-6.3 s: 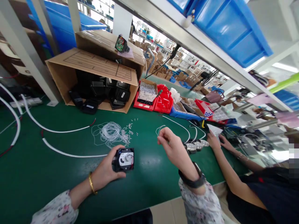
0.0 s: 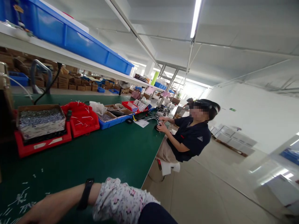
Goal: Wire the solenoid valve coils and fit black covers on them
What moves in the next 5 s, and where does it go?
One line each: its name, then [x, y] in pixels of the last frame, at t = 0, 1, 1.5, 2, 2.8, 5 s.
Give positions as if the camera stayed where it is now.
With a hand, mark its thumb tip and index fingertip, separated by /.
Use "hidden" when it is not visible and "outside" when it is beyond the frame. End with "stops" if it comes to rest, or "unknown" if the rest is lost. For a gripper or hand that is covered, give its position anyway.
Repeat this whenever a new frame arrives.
black plastic cover: outside outside outside outside outside [102, 199]

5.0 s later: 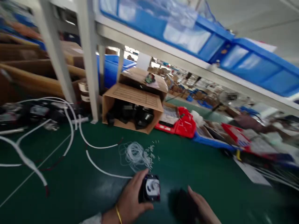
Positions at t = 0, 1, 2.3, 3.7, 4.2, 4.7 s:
black solenoid valve with white cable: [151, 189] [148, 193] [154, 205] hidden hidden [159, 200]
black plastic cover: [186, 205] [153, 192] [135, 205] hidden hidden [140, 201]
left hand: [155, 212]/[149, 171] [153, 206]/[152, 173] [148, 218]/[144, 192] unknown
right hand: [187, 183]/[184, 192] [168, 200]/[168, 172] outside/[150, 200] unknown

